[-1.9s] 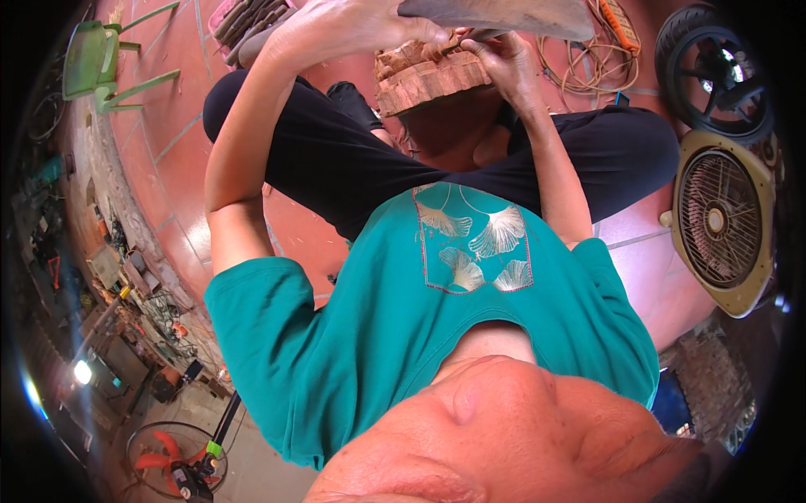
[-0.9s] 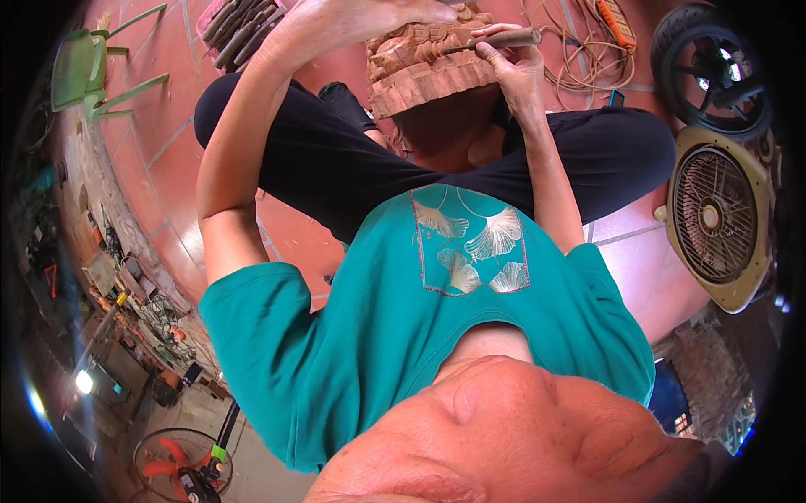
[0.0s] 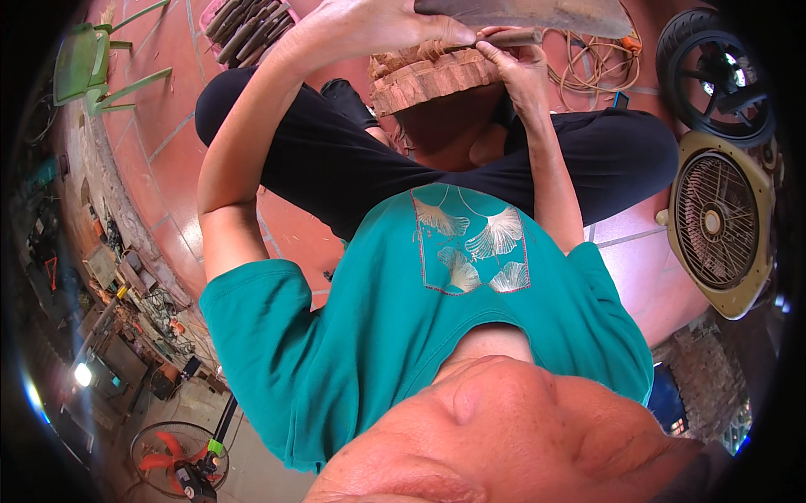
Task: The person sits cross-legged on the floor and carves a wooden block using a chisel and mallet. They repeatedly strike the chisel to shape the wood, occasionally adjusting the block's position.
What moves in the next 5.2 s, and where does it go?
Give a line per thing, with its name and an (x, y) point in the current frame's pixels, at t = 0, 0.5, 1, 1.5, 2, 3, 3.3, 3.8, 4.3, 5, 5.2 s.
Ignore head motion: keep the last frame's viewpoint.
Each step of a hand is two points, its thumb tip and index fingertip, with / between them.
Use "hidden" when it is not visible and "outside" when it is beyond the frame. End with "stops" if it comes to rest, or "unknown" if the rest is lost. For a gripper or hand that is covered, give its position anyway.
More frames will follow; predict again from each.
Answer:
flat wooden mallet: (447, 8) (445, 18) (435, 8) (438, 11) (437, 6) (462, 3) (460, 2) (418, 4) (378, 10) outside outside
wood-handled carving chisel: (501, 39) (498, 44) (501, 33) (480, 36) (481, 30) (485, 17) (485, 12) (511, 10) (496, 10) outside (480, 2)
left hand: (463, 36)/outside (459, 40)/outside (452, 30)/outside (455, 34)/outside (450, 31)/outside (453, 19)/outside (454, 12)/outside (448, 1)/outside outside outside outside
right hand: (476, 42)/(483, 32) (475, 42)/(479, 34) (479, 34)/(485, 25) (472, 28)/(481, 27) (468, 25)/(479, 22) (467, 24)/(479, 23) (466, 14)/(480, 21) (493, 5)/(500, 12) (478, 9)/(492, 29) (457, 5)/(469, 6) (455, 3)/(471, 2)

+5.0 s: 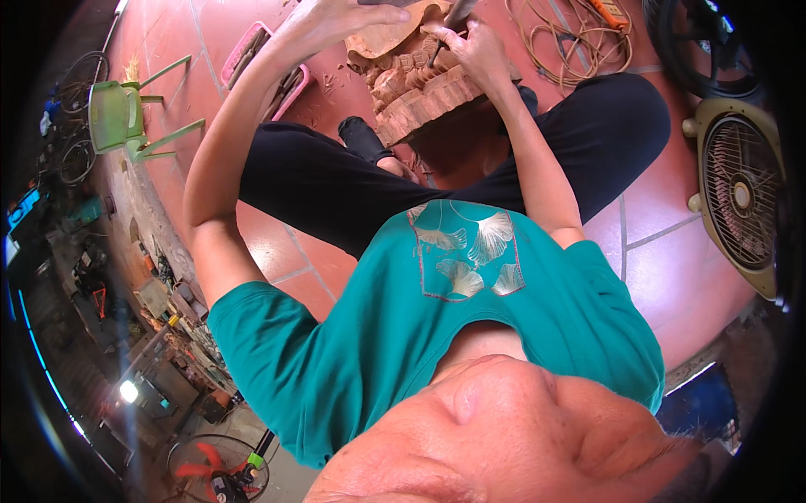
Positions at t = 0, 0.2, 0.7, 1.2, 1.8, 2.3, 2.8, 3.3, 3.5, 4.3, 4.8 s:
flat wooden mallet: (378, 4) (395, 4) (376, 3) (371, 5) (385, 9) (375, 9) (361, 11) (378, 14) (378, 16) (388, 20) (391, 21)
wood-handled carving chisel: (453, 19) (451, 22) (452, 19) (451, 25) (456, 28) (450, 30) (450, 35) (452, 35) (457, 36) (460, 39) (464, 38)
left hand: (406, 16)/outside (402, 29)/outside (392, 24)/outside (396, 22)/outside (397, 29)/outside (396, 31)/outside (405, 28)/outside (406, 36)/outside (402, 39)/outside (412, 47)/outside (409, 44)/outside
right hand: (430, 30)/(444, 28) (428, 29)/(445, 23) (431, 21)/(446, 14) (432, 31)/(444, 17) (439, 33)/(443, 26) (439, 36)/(441, 25) (438, 41)/(437, 28) (437, 43)/(440, 30) (440, 45)/(445, 32) (448, 51)/(451, 41) (446, 48)/(453, 42)

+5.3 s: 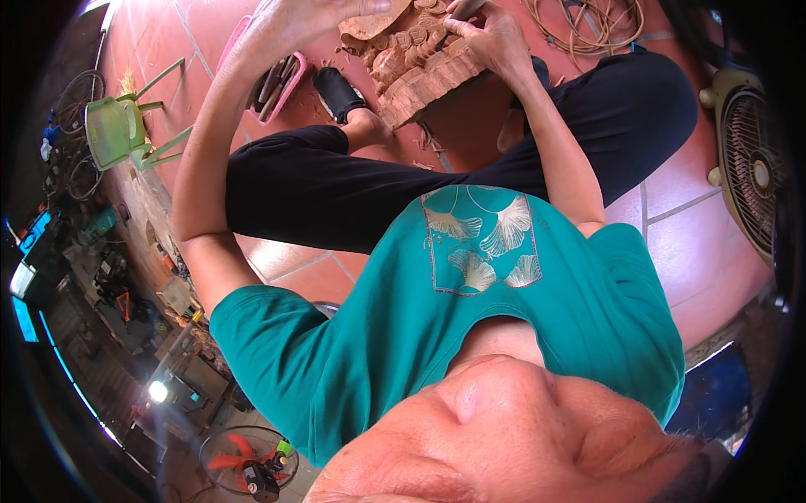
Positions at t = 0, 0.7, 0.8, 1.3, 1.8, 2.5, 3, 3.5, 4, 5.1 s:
flat wooden mallet: hidden hidden hidden hidden hidden hidden hidden (386, 4) (274, 77) (315, 57)
wood-handled carving chisel: (463, 11) (464, 12) (463, 11) (452, 13) (467, 9) (467, 9) (473, 12) (467, 12) (478, 7) (506, 1)
left hand: (381, 7)/outside (380, 3)/outside (380, 3)/outside (379, 1)/outside (377, 1)/outside (385, 6)/outside (426, 10)/outside (420, 23)/outside outside (353, 14)/outside
right hand: (447, 20)/(452, 12) (449, 21)/(450, 8) (449, 21)/(451, 7) (440, 19)/(440, 2) outside (453, 14)/(460, 7) (458, 23)/(461, 16) (451, 26)/(454, 19) (455, 20)/(459, 8) (496, 19)/(485, 5)

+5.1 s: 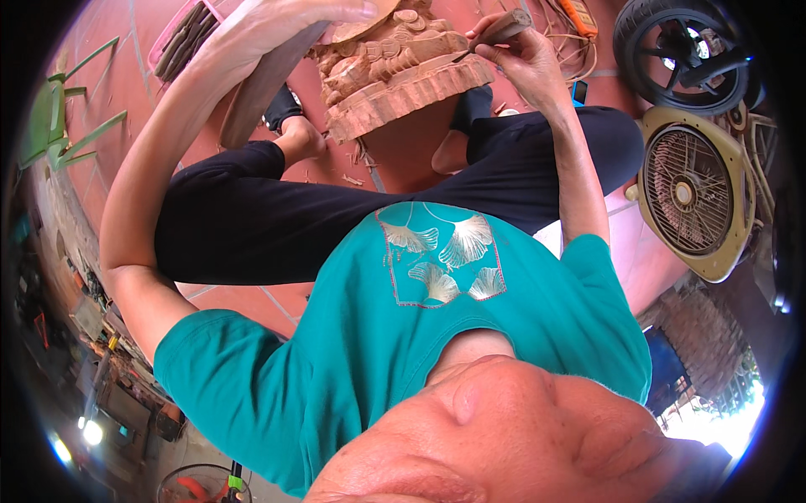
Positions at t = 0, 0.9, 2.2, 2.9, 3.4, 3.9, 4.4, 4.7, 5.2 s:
flat wooden mallet: (292, 53) (259, 88) (424, 12) (416, 5) outside outside (411, 19) (393, 4) (385, 5)
wood-handled carving chisel: (494, 34) (495, 32) (465, 42) (467, 31) (499, 17) (468, 28) (457, 37) (454, 34) (481, 21)
left hand: (357, 14)/outside (411, 32)/outside (444, 59)/outside (421, 52)/outside (399, 14)/outside (426, 30)/outside (423, 59)/outside (425, 40)/outside (416, 42)/outside
right hand: (477, 48)/(472, 33) (471, 38)/(479, 30) (450, 50)/(457, 40) (444, 44)/(454, 34) (470, 24)/(474, 21) (446, 39)/(449, 29) (435, 50)/(448, 38) (434, 51)/(442, 38) (457, 33)/(464, 24)

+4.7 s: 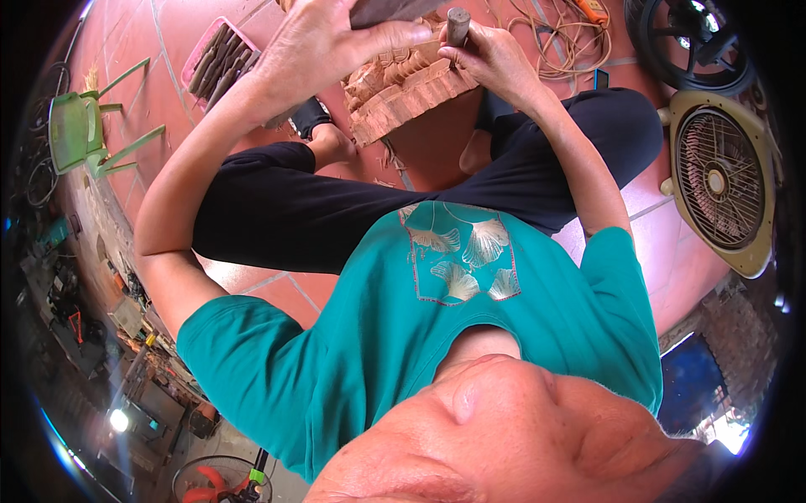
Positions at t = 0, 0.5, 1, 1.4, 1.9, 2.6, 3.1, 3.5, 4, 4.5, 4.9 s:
flat wooden mallet: (375, 10) (374, 12) (372, 12) (377, 14) (366, 14) (402, 23) (393, 15) (375, 12) (391, 13) (400, 17) (281, 89)
wood-handled carving chisel: (457, 33) (480, 16) (462, 31) (458, 33) (481, 15) (462, 34) (468, 25) (481, 18) (466, 29) (465, 29) (477, 12)
left hand: (412, 38)/outside (406, 41)/outside (413, 36)/outside (412, 35)/outside (396, 40)/outside (413, 48)/outside (407, 44)/outside (413, 33)/outside (426, 41)/outside (422, 39)/outside (397, 15)/outside
right hand: (440, 51)/(448, 38) (459, 32)/(464, 22) (445, 48)/(452, 34) (442, 51)/(449, 38) (463, 31)/(465, 18) (447, 45)/(451, 35) (450, 35)/(459, 22) (461, 29)/(469, 22) (449, 41)/(454, 29) (448, 39)/(460, 28) (461, 19)/(468, 15)

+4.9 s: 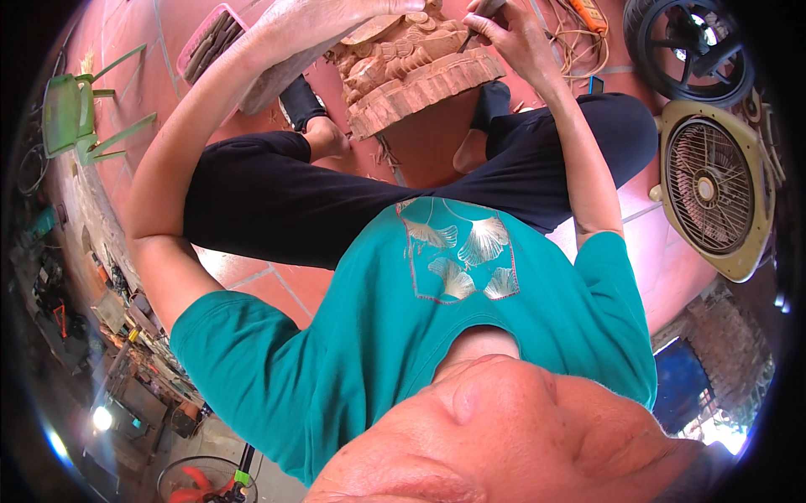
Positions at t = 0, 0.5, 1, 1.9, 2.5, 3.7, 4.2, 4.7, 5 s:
flat wooden mallet: (287, 72) (267, 89) (354, 30) (334, 18) (347, 27) (332, 22) (336, 20) (264, 116) (353, 24)
wood-handled carving chisel: (484, 13) (435, 23) (429, 32) (433, 27) (424, 31) (462, 20) (455, 18) (440, 26) (434, 25)
left hand: (413, 6)/outside (379, 10)/outside (366, 47)/outside (371, 23)/outside (368, 45)/outside (366, 33)/outside (371, 30)/outside (371, 12)/outside (371, 40)/outside
right hand: (468, 18)/(475, 15) (420, 44)/(436, 31) (419, 51)/(424, 28) (419, 48)/(433, 33) (414, 52)/(426, 36) (445, 28)/(450, 18) (442, 32)/(438, 14) (427, 45)/(437, 30) (424, 49)/(438, 36)

